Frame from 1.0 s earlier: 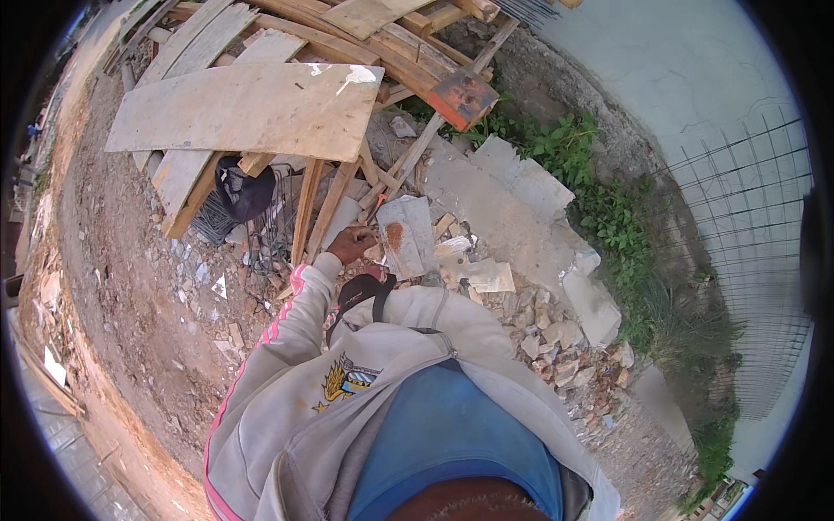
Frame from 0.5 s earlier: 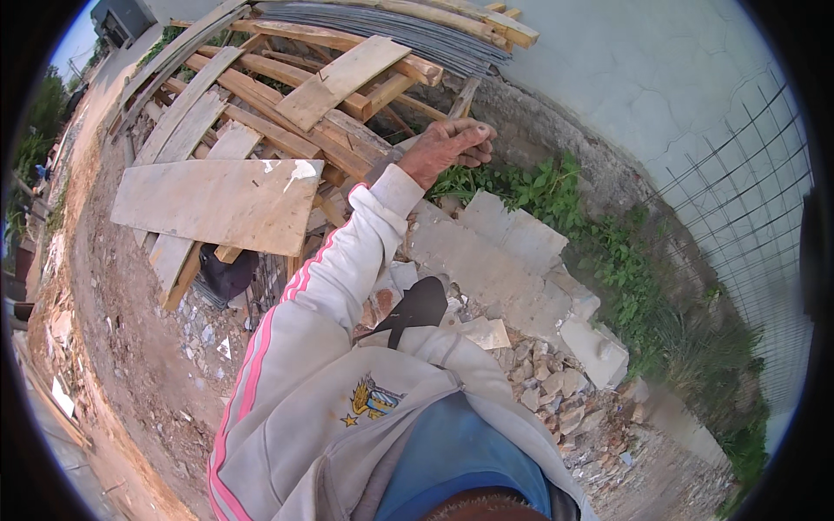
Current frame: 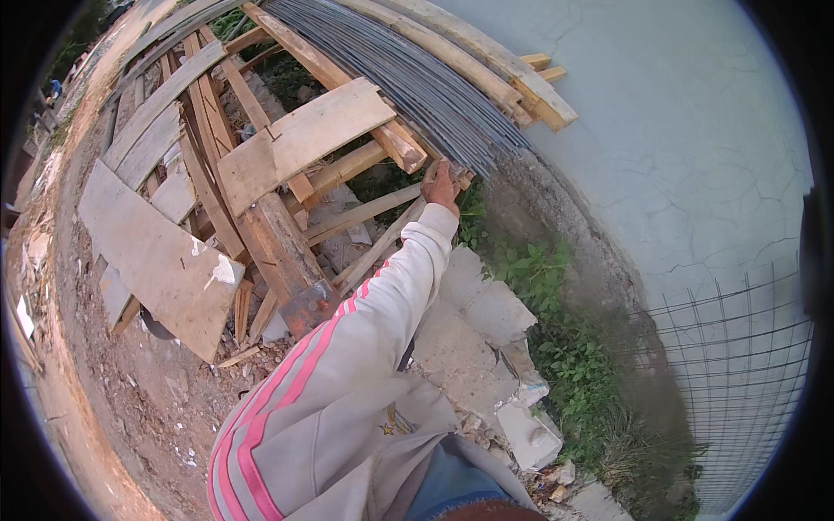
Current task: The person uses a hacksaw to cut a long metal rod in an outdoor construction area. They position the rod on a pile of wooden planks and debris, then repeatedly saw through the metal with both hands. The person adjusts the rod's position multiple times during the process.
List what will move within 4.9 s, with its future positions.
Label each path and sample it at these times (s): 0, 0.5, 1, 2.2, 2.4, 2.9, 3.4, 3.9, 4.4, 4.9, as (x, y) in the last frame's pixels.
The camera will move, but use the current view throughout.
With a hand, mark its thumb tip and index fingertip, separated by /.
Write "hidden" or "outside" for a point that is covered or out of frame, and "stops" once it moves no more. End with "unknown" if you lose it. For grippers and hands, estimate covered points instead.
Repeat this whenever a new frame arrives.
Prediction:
long thin metal rod: hidden hidden (321, 51) (286, 284) (304, 301) (317, 331) (306, 326) (315, 330) (312, 332) (308, 323)
hammer with grey metal handle: hidden (500, 343) hidden (465, 207) (449, 221) (428, 196) (424, 202) (424, 207) (424, 212) (417, 208)
left hand: (444, 159)/(448, 161) (451, 143)/(456, 143) (368, 86)/(375, 88) (393, 434)/(395, 436) (410, 445)/(414, 445) (433, 459)/(433, 458) (431, 455)/(429, 455) (436, 466)/(433, 466) (436, 472)/(435, 471) (426, 475)/(421, 473)
right hand: (502, 412)/(507, 416) (538, 350)/(543, 353) (545, 318)/(550, 319) (507, 279)/(511, 272) (496, 282)/(499, 275) (474, 265)/(476, 260) (473, 264)/(476, 260) (474, 265)/(478, 260) (474, 267)/(481, 264) (473, 261)/(477, 257)

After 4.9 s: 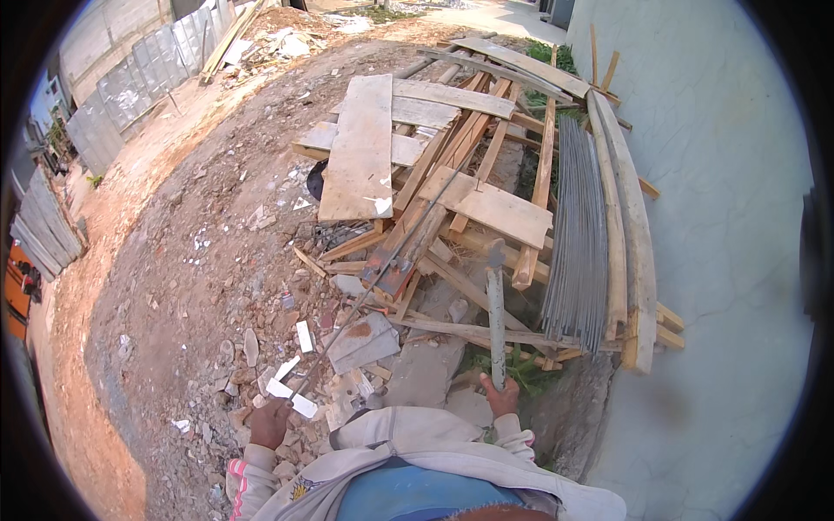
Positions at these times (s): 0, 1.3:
long thin metal rod: (379, 277) (350, 310)
hammer with grey metal handle: (496, 315) (432, 340)
left hand: (288, 405)/(287, 403) (275, 383)/(276, 382)
right hand: (483, 377)/(488, 382) (445, 408)/(453, 416)

